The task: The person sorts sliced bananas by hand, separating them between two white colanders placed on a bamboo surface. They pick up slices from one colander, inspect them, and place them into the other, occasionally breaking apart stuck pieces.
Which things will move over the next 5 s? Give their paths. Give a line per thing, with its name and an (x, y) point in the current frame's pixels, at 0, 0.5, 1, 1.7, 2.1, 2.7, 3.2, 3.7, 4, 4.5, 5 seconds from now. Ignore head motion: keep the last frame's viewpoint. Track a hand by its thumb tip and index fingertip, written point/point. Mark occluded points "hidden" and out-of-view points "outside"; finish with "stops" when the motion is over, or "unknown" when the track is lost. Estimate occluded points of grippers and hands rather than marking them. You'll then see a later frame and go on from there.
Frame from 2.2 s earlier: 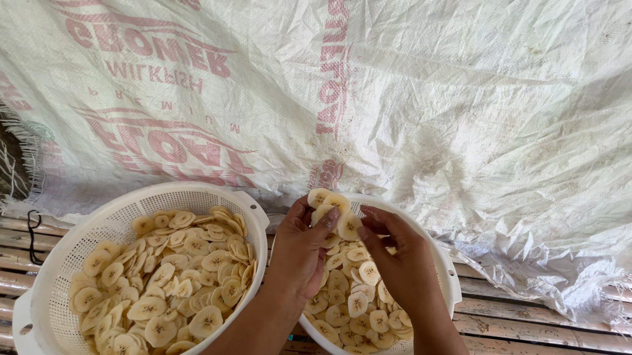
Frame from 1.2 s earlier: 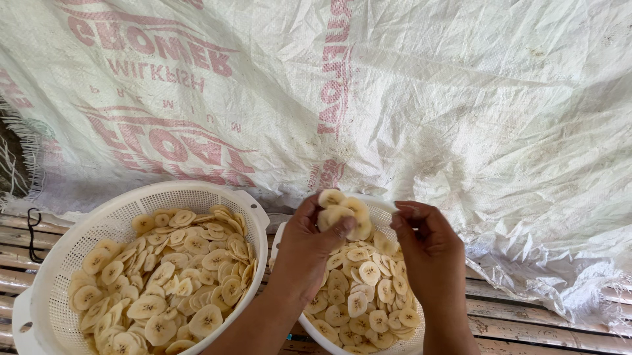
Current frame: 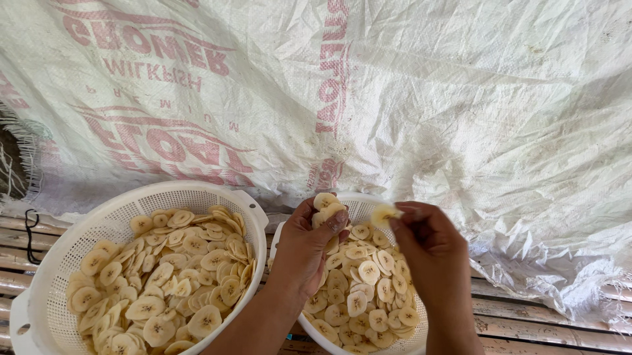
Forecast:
clump of banana slices: (329, 210) (340, 219) (343, 222) (366, 243) (356, 238) (362, 243) (351, 233) (351, 232) (353, 230) (360, 236) (348, 233)
left hand: (340, 214)/(335, 201) (359, 227)/(351, 211) (361, 228)/(355, 214) (362, 242)/(371, 219) (338, 234)/(346, 207) (355, 241)/(354, 205) (348, 227)/(348, 202) (342, 237)/(341, 199) (348, 235)/(347, 198) (352, 237)/(350, 208) (341, 225)/(341, 189)
right hand: (396, 226)/(398, 210) (363, 243)/(360, 222) (366, 243)/(365, 214) (376, 232)/(377, 216) (401, 222)/(403, 204) (377, 235)/(372, 229) (362, 243)/(361, 224) (400, 219)/(393, 208) (360, 240)/(359, 224) (391, 218)/(387, 211) (386, 227)/(385, 207)

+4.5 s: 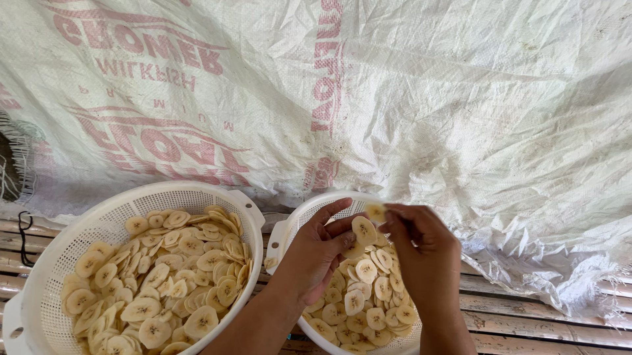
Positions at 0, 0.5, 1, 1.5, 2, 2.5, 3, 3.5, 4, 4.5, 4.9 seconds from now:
stack of banana slices: hidden hidden hidden hidden (243, 220) (357, 215) (359, 210) (356, 224) (352, 219) (354, 222) (352, 213)
left hand: (352, 236)/(349, 207) (340, 223)/(340, 188) (347, 225)/(340, 181) (231, 256)/(262, 242) (236, 223)/(240, 216) (332, 222)/(352, 214) (351, 220)/(357, 202) (351, 236)/(357, 212) (345, 229)/(357, 205) (351, 230)/(359, 211) (343, 222)/(355, 201)
right hand: (390, 217)/(386, 210) (385, 226)/(385, 205) (368, 238)/(372, 217) (397, 224)/(397, 203) (386, 227)/(383, 212) (357, 239)/(356, 213) (409, 219)/(413, 194) (408, 216)/(408, 205) (363, 240)/(362, 216) (368, 231)/(366, 214) (400, 219)/(393, 207)

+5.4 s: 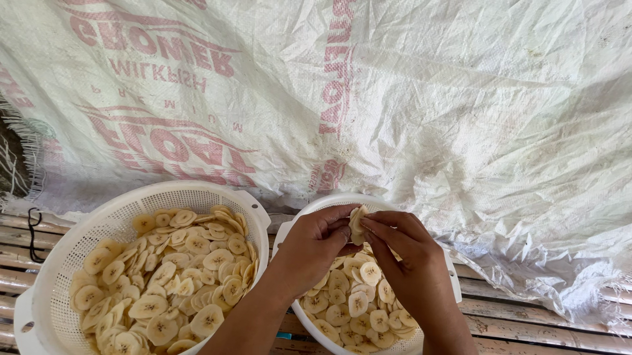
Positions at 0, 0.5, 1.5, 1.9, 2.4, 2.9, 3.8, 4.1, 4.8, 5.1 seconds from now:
stack of banana slices: hidden hidden (226, 215) (226, 215) (228, 215) (229, 215) (349, 228) (353, 220) (354, 222) (358, 229)
left hand: (349, 228)/(362, 210) (346, 224)/(361, 208) (352, 222)/(358, 220) (360, 227)/(358, 224) (264, 203)/(268, 197) (211, 215)/(219, 207) (339, 227)/(351, 208) (343, 224)/(356, 204) (350, 233)/(356, 214) (352, 232)/(356, 215)
right hand: (370, 240)/(364, 221) (410, 219)/(415, 201) (380, 233)/(380, 218) (393, 226)/(389, 216) (389, 223)/(383, 207) (393, 227)/(385, 214) (408, 219)/(402, 207) (365, 239)/(364, 215) (363, 242)/(365, 213) (382, 230)/(378, 214)

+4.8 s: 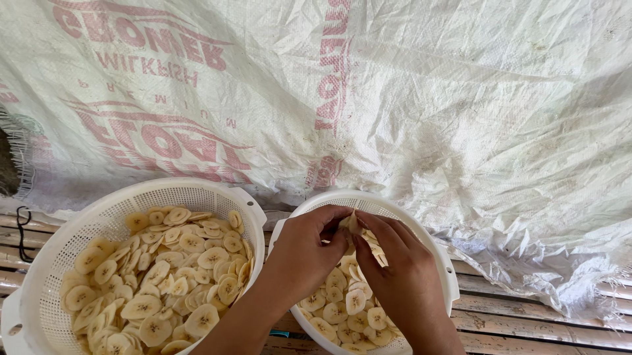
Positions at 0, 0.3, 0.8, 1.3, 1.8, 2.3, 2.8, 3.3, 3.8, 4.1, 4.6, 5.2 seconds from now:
stack of banana slices: (351, 224) (355, 230) (355, 238) (355, 219) (354, 224) (353, 227) (350, 232) (354, 241) hidden hidden hidden hidden
clump of banana slices: hidden hidden hidden hidden hidden hidden (195, 219) (195, 219) (200, 213) (202, 211) (217, 175) (361, 250)
left hand: (346, 234)/(353, 214) (348, 233)/(353, 215) (349, 231)/(357, 221) (345, 225)/(355, 205) (344, 227)/(354, 210) (344, 225)/(352, 212) (346, 225)/(355, 215) (362, 246)/(355, 243) (191, 216)/(206, 202) (195, 217)/(204, 208) (208, 170)/(218, 166) (359, 242)/(370, 236)
right hand: (359, 243)/(362, 214) (380, 230)/(376, 214) (384, 229)/(380, 211) (358, 238)/(361, 215) (399, 217)/(392, 208) (363, 235)/(362, 214) (407, 221)/(402, 205) (379, 245)/(374, 231) (399, 223)/(394, 207) (397, 222)/(390, 208) (375, 235)/(368, 215) (379, 236)/(377, 219)

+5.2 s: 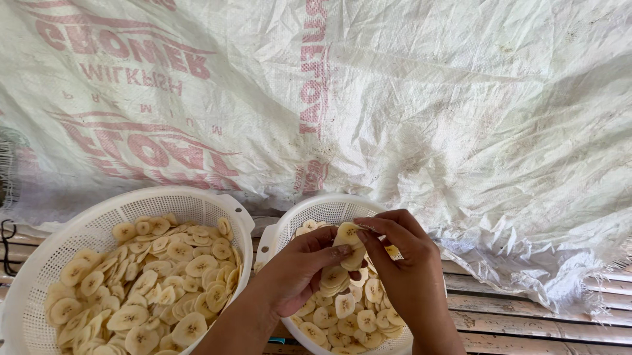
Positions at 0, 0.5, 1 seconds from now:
clump of banana slices: (345, 251) (340, 233) (343, 241)
left hand: (343, 244)/(355, 238) (341, 234)/(348, 223) (344, 240)/(350, 227)
right hand: (363, 236)/(360, 220) (398, 216)/(407, 198) (377, 224)/(376, 220)

